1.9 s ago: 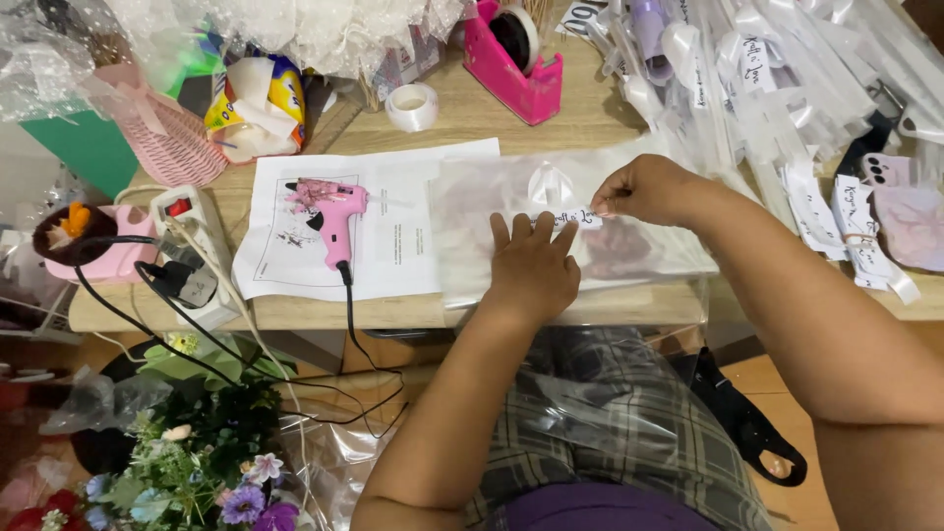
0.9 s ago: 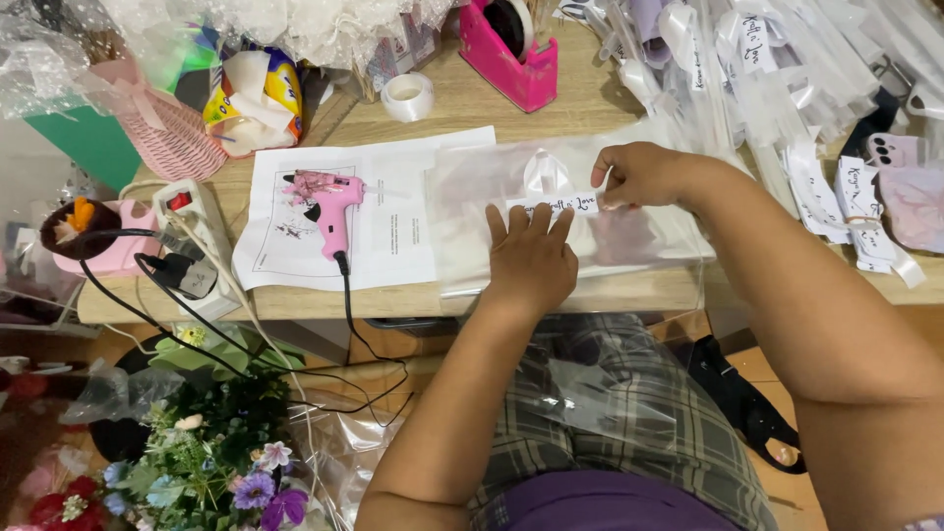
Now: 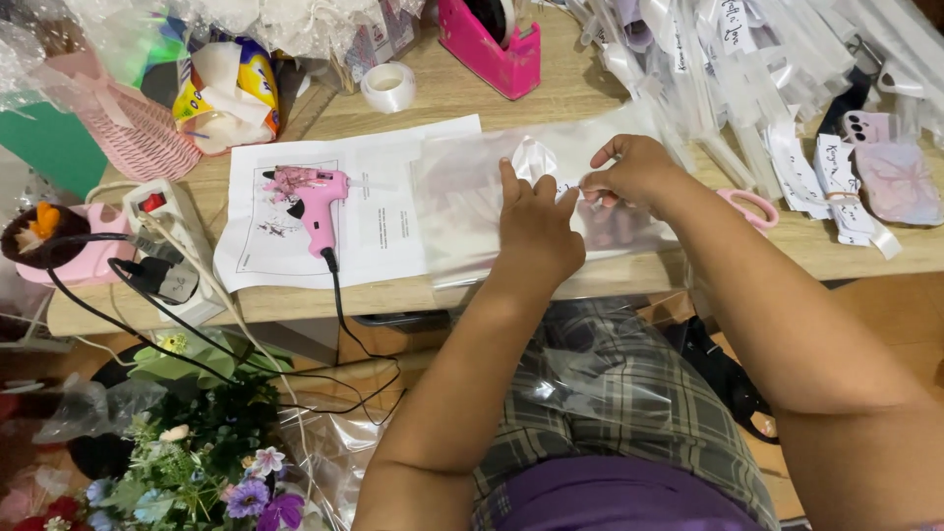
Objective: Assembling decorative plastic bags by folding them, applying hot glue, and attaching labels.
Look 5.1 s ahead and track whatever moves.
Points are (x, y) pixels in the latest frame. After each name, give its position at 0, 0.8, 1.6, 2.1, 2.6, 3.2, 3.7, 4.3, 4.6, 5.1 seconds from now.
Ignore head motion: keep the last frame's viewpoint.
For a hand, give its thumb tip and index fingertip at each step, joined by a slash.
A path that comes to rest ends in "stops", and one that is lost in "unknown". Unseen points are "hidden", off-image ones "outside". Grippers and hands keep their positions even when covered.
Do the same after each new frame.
piece of clear tape: hidden hidden hidden (513, 23) (524, 33) (526, 62) (499, 154) (528, 203) (516, 200) (501, 191)
left hand: (569, 233)/(571, 194) (554, 226)/(559, 191) (510, 239)/(506, 214) (508, 236)/(503, 213) (508, 238)/(504, 213) (511, 234)/(508, 211) (484, 204)/(488, 190) (529, 215)/(527, 232) (522, 219)/(521, 239) (486, 228)/(463, 192)
right hand: (589, 189)/(594, 172) (590, 190)/(600, 184) outside/(539, 24) (516, 23)/(519, 27) (542, 32)/(541, 29) (527, 61)/(530, 65) (544, 114)/(510, 150) (525, 185)/(532, 200) (523, 191)/(516, 136) (508, 186)/(507, 144)

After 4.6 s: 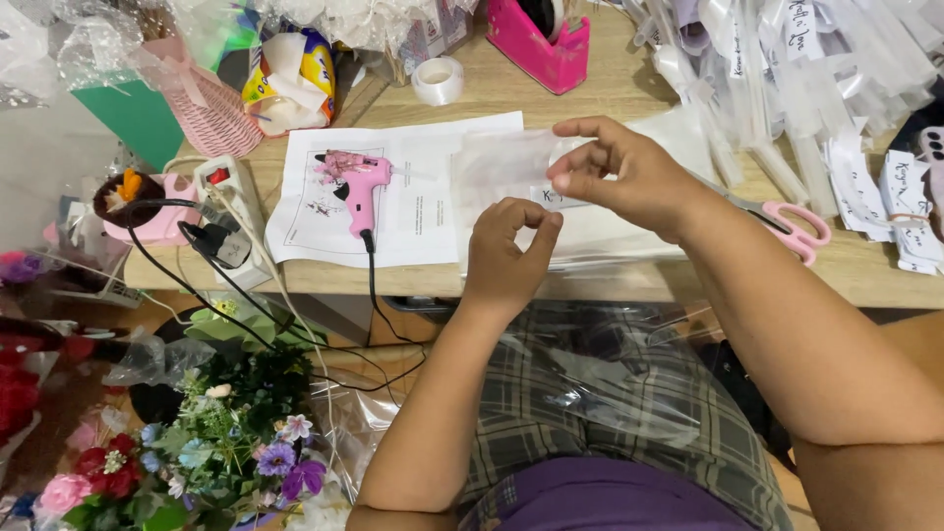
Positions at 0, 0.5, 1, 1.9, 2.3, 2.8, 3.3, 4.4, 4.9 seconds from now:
piece of clear tape: (552, 195) (539, 186) (529, 206) hidden hidden hidden hidden hidden hidden
piece of clear tape: hidden hidden hidden hidden (578, 4) (569, 12) (577, 25) (571, 201) (573, 204)
left hand: (555, 214)/(553, 234) (520, 221)/(501, 185) (527, 231)/(529, 209) (527, 245)/(533, 243) (525, 227)/(535, 212) (528, 230)/(534, 210) (527, 229)/(534, 209) (535, 233)/(555, 218) (535, 233)/(553, 219)
right hand: (559, 186)/(557, 131) (546, 181)/(550, 140) (537, 201)/(531, 171) (570, 83)/(575, 67) outside/(592, 15) (572, 14)/(577, 18) (589, 28)/(586, 32) (581, 199)/(578, 201) (581, 213)/(580, 209)

